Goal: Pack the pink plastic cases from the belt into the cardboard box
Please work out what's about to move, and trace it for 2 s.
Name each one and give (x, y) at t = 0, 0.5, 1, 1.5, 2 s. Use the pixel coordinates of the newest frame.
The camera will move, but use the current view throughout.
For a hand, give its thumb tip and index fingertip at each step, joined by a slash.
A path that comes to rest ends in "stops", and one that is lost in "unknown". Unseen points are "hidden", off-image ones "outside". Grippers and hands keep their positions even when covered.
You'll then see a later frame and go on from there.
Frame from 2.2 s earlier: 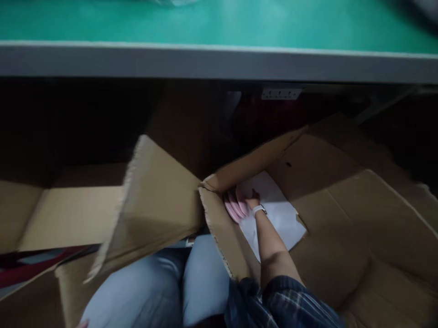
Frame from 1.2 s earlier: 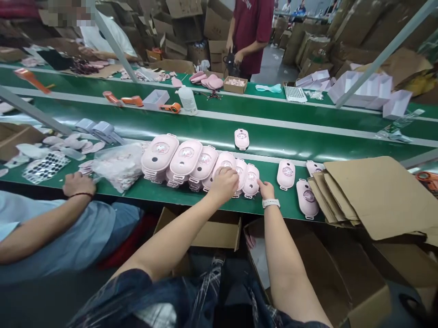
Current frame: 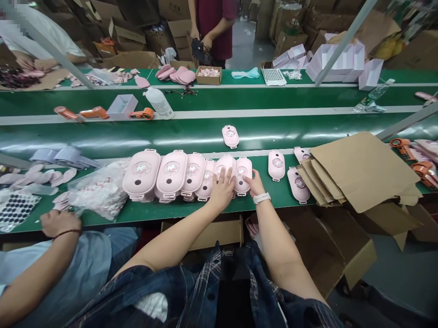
left hand: (232, 191)/(235, 177) (229, 189)/(233, 176) (234, 195)/(237, 181) (236, 189)/(223, 173) (236, 191)/(223, 173)

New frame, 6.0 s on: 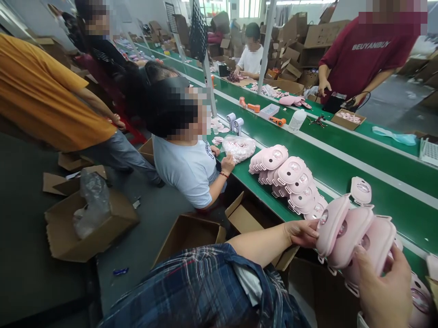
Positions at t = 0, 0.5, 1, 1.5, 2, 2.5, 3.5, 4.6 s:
stack of pink plastic cases: (356, 239) (357, 240) (361, 239) (361, 241) (337, 230) (350, 246) (342, 258) (314, 281)
left hand: (314, 240)/(338, 231) (315, 241)/(338, 231) (328, 227)/(340, 226) (346, 253)/(352, 221) (305, 203)/(313, 211) (275, 148)/(281, 157) (297, 185)/(304, 182) (302, 271)/(311, 262)

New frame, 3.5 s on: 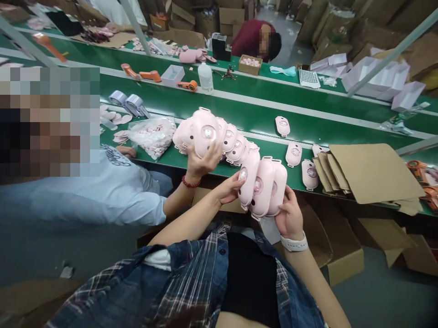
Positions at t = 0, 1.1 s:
stack of pink plastic cases: (262, 184) (258, 209)
left hand: (214, 146)/(221, 140) (247, 210)/(252, 198)
right hand: (279, 204)/(283, 186) (272, 218)/(275, 208)

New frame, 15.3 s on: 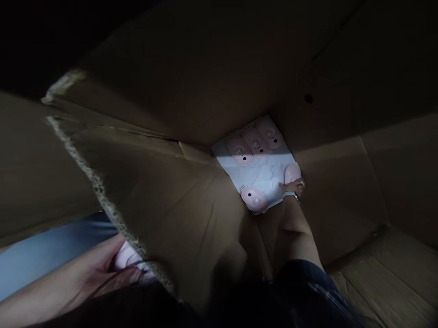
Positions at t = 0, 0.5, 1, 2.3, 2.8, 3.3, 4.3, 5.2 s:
pink plastic case: (292, 176) (291, 176) hidden hidden (281, 179) stops
pink plastic case: hidden hidden (137, 185) (267, 192) stops

